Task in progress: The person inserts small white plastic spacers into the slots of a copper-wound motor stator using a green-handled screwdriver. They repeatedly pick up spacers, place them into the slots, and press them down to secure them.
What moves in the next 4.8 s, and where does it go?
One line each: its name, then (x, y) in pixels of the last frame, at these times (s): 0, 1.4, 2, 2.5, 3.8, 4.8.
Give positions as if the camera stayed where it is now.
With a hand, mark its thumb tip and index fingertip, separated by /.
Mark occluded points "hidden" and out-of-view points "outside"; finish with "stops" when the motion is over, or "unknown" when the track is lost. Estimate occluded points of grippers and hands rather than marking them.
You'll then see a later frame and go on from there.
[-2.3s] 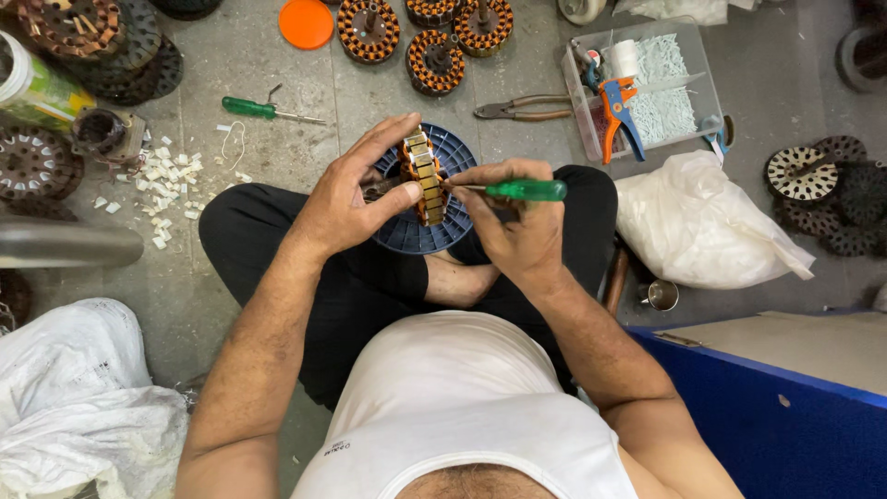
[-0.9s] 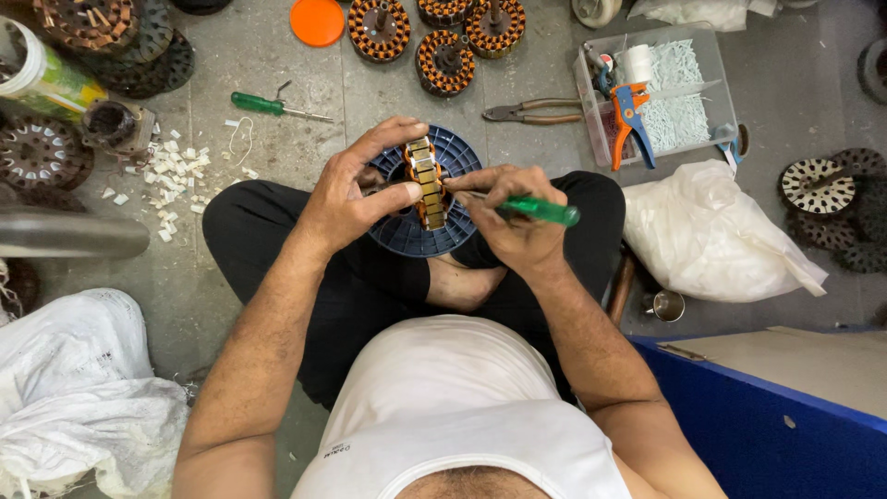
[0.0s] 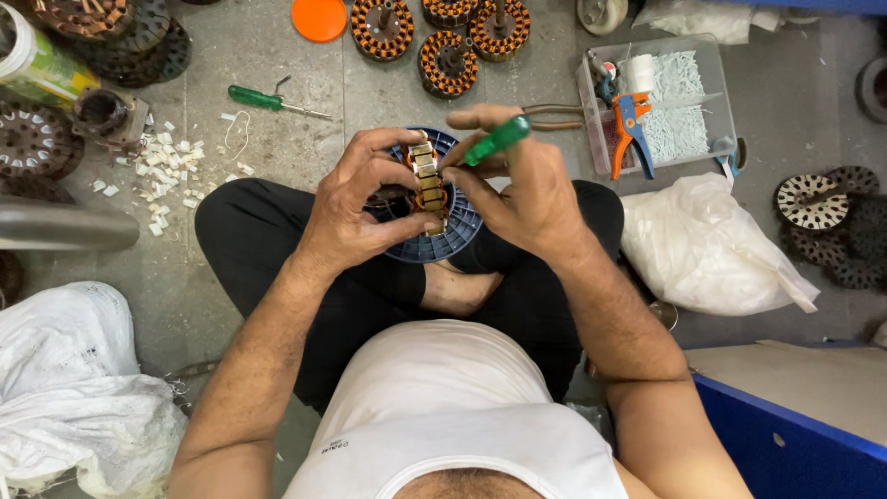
green-handled screwdriver: (482, 148) (505, 111) (540, 136) (514, 142) (497, 165) (497, 165)
left hand: (436, 229)/(414, 185) (423, 228)/(408, 192) (425, 220)/(404, 190) (414, 224)/(378, 179) (315, 180)/(310, 159) (306, 163)/(297, 145)
right hand: (449, 171)/(459, 118) (451, 154)/(474, 97) (470, 161)/(501, 122) (499, 177)/(507, 150) (696, 210)/(709, 206) (740, 200)/(758, 194)

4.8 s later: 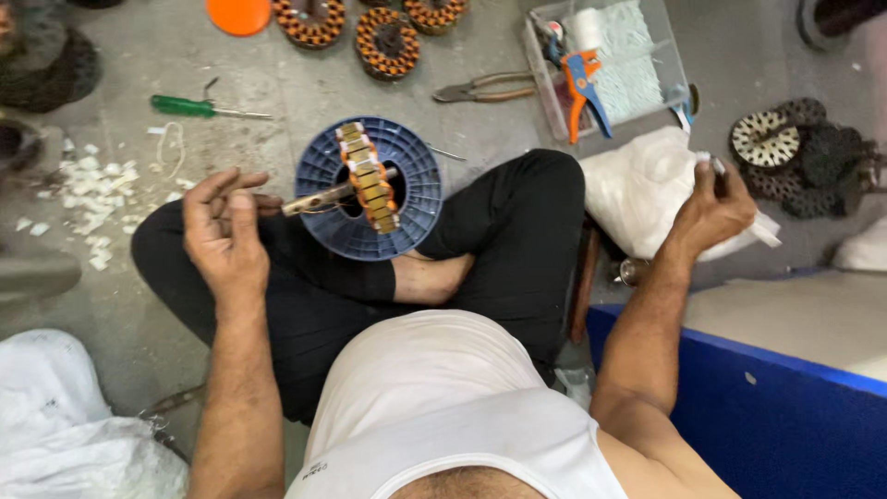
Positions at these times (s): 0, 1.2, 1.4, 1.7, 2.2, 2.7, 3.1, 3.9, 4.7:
copper-wound motor stator with shaft: (367, 177) (367, 177) (367, 177) (367, 177) (367, 177) (367, 177) (383, 186) stops
bunch of small white plastic spacers: (711, 162) (469, 147) stops
small white plastic spacer: hidden hidden hidden (470, 214) (411, 302) (424, 284) (402, 196) (392, 184) (389, 181)
left hand: (245, 193)/(232, 174) (259, 192)/(246, 174) (271, 209)/(255, 192) (379, 284)/(359, 262) (413, 313)/(406, 300) (414, 296)/(405, 285) (366, 199)/(350, 142) (368, 200)/(362, 142) (370, 203)/(364, 150)
right hand: (698, 165)/(714, 157) (493, 132)/(491, 127) (501, 127)/(494, 119) (482, 220)/(481, 210) (433, 301)/(429, 289) (433, 288)/(430, 274) (415, 206)/(413, 188) (403, 194)/(404, 180) (402, 198)/(402, 182)

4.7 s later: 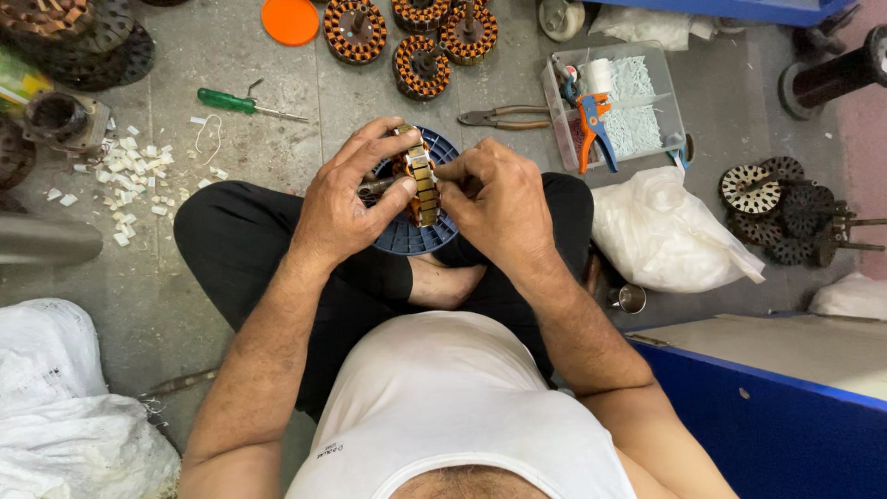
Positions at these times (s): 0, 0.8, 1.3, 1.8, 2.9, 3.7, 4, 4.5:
green-handled screwdriver: hidden hidden hidden hidden hidden (566, 144) (516, 185) (479, 202)
left hand: (412, 188)/(413, 136) (412, 188)/(412, 139) (405, 192)/(407, 140) (407, 193)/(409, 141) (429, 229)/(403, 125) (408, 199)/(402, 125) stops
right hand: (443, 186)/(445, 170) (436, 178)/(435, 170) (441, 179)/(441, 167) (432, 181)/(437, 169) (462, 185)/(467, 176) (514, 153)/(544, 131) (463, 195)/(497, 167) (440, 193)/(466, 179)

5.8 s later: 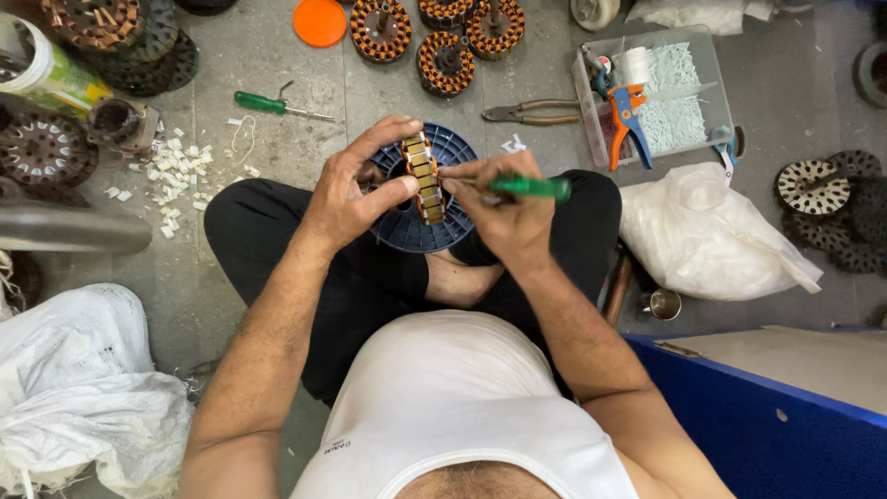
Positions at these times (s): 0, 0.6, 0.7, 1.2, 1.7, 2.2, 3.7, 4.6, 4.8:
green-handled screwdriver: (510, 184) (518, 161) (507, 158) (467, 136) (466, 127) (480, 141) (499, 127) (555, 94) (545, 125)
left hand: (407, 191)/(416, 132) (407, 199)/(400, 128) (421, 212)/(398, 127) (433, 221)/(401, 176) (434, 218)/(404, 178) (427, 217)/(402, 181) (432, 214)/(410, 177) (442, 210)/(414, 171) (447, 216)/(416, 158)
right hand: (451, 177)/(481, 178) (465, 169)/(496, 155) (462, 169)/(489, 151) (435, 163)/(448, 115) (433, 157)/(451, 116) (440, 165)/(465, 132) (460, 153)/(487, 116) (522, 126)/(545, 93) (543, 150)/(554, 119)

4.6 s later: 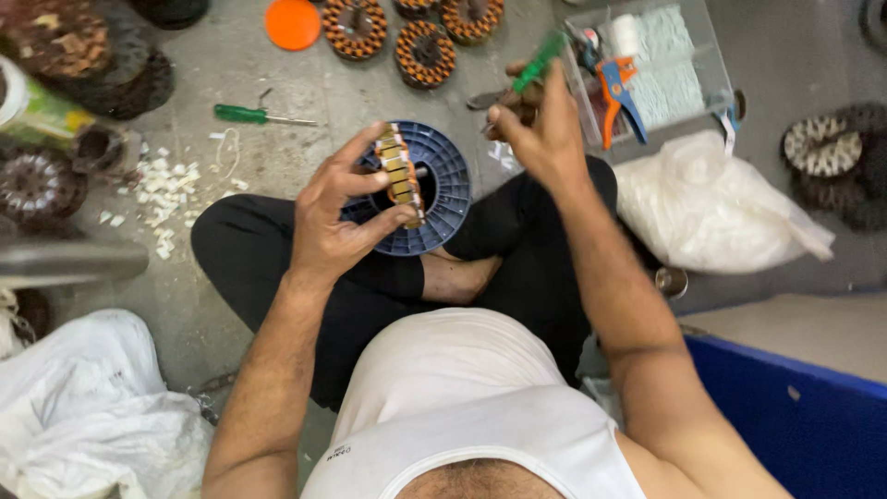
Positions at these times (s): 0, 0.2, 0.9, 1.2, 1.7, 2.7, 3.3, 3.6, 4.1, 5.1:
copper-wound motor stator with shaft: (399, 175) (403, 170) (409, 169) (413, 167) (413, 167) (413, 167) (413, 183) stops
green-handled screwdriver: (525, 80) (527, 109) (527, 120) stops
small white plastic spacer: hidden hidden hidden hidden hidden hidden (440, 184) (430, 175) stops
left hand: (415, 215)/(381, 179) (421, 221)/(381, 166) (412, 220)/(372, 160) (401, 220)/(360, 164) (393, 221)/(366, 203) (455, 289)/(449, 276) (383, 176)/(397, 126) (394, 177)/(407, 133) (401, 176)/(402, 133) (401, 174)/(402, 130)
right hand: (498, 115)/(519, 78) (530, 133)/(539, 100) (500, 139)/(497, 135) (500, 147)/(497, 135) (502, 126)/(507, 111) (472, 278)/(470, 270) (451, 195)/(446, 174) (441, 181)/(433, 161) (435, 177)/(429, 159) (440, 173)/(429, 158)

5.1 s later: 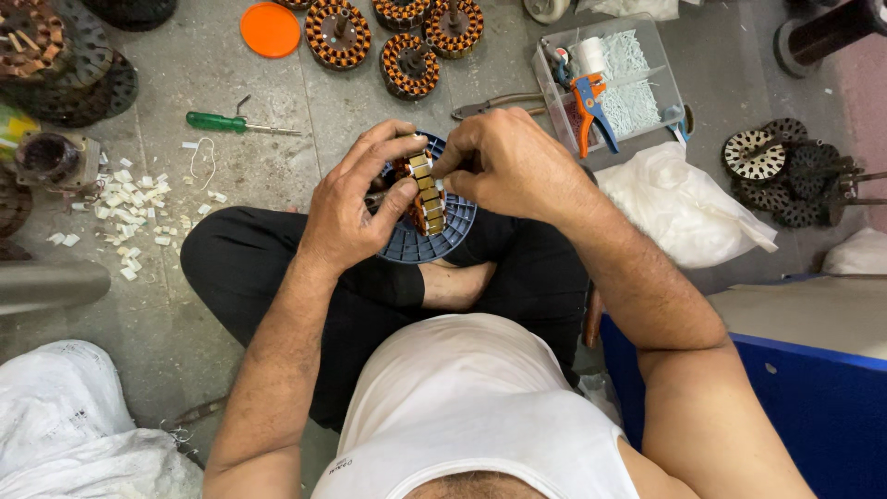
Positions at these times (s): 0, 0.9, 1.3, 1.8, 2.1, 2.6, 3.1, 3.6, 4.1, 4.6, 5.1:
left hand: (418, 185)/(419, 141) (419, 197)/(426, 142) (417, 204)/(425, 145) (416, 205)/(424, 146) (419, 206)/(426, 147) (411, 207)/(420, 146) (413, 209)/(420, 147) (408, 211)/(419, 151) (400, 201)/(410, 148) (429, 225)/(405, 125) (436, 269)/(409, 146)
right hand: (455, 184)/(443, 169) (440, 192)/(437, 179) (446, 194)/(443, 180) (449, 195)/(445, 178) (440, 195)/(443, 184) (448, 190)/(446, 181) (437, 198)/(436, 185) (436, 197)/(442, 175) (448, 187)/(452, 169) (493, 166)/(499, 155) (485, 157)/(496, 145)

